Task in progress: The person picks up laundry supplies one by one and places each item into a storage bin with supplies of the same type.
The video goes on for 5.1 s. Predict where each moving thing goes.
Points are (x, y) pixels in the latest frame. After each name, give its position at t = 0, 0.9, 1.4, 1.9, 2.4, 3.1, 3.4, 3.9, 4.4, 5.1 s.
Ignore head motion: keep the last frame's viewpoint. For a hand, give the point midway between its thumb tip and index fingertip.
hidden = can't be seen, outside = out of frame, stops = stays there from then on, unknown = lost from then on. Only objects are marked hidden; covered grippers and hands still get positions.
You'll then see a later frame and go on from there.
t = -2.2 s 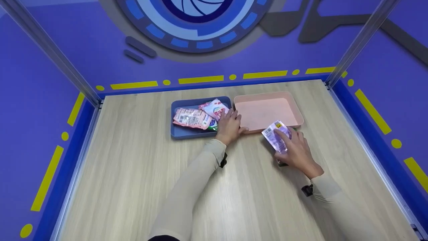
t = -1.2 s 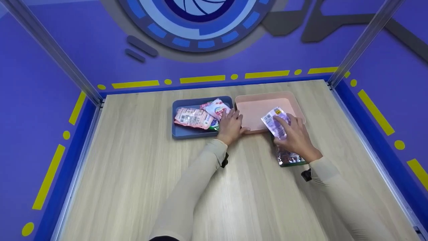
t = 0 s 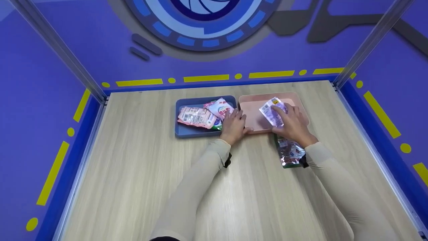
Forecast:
purple and white sachet: (275, 112) (268, 108) (264, 108) (261, 108) (257, 109) (255, 111) stops
right hand: (274, 120) (269, 116) (264, 115) (261, 116) stops

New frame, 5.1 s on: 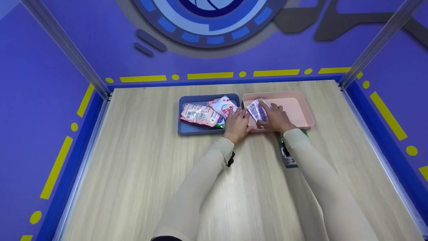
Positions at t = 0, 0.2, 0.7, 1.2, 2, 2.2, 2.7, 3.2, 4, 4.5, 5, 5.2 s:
right hand: (261, 115) (262, 114) (263, 114) (267, 118) (273, 125) (275, 128) (279, 134) (282, 139) (284, 145) (287, 146) stops

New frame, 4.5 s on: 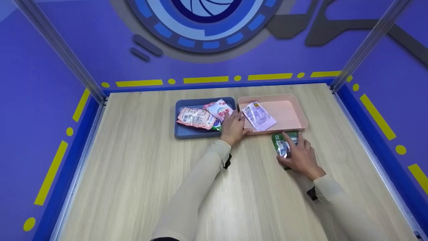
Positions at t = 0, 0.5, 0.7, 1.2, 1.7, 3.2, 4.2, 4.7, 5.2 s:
green detergent pouch: (289, 149) (289, 149) (289, 149) (290, 149) (290, 150) (293, 151) (297, 149) (298, 147) (300, 144)
right hand: (282, 147) (284, 148) (284, 148) (284, 149) (284, 149) (289, 150) (293, 148) (295, 148) (297, 145)

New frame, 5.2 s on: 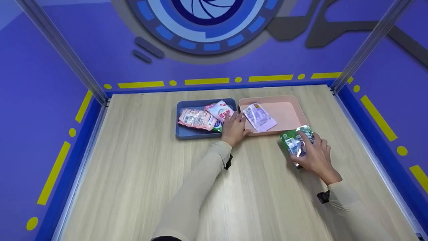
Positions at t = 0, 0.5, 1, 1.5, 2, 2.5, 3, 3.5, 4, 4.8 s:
green detergent pouch: (300, 145) (300, 142) (299, 138) (298, 134) (297, 130) (295, 124) (292, 119) (289, 114) (287, 111) (285, 108)
right hand: (297, 146) (297, 143) (296, 140) (294, 136) (294, 132) (292, 126) (289, 121) (285, 116) (283, 112) (281, 108)

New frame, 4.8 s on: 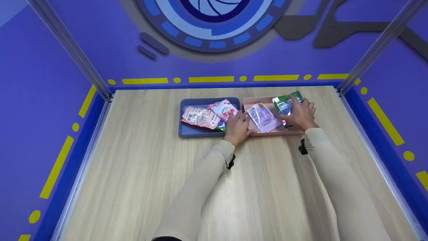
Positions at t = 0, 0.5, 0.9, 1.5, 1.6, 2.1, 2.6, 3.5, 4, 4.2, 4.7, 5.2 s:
green detergent pouch: (290, 108) (288, 110) (285, 112) (283, 114) stops
right hand: (286, 108) (284, 108) (282, 111) (278, 113) (279, 113) (279, 114) (281, 115) (278, 113) (279, 120) (280, 125) (283, 139) (283, 150)

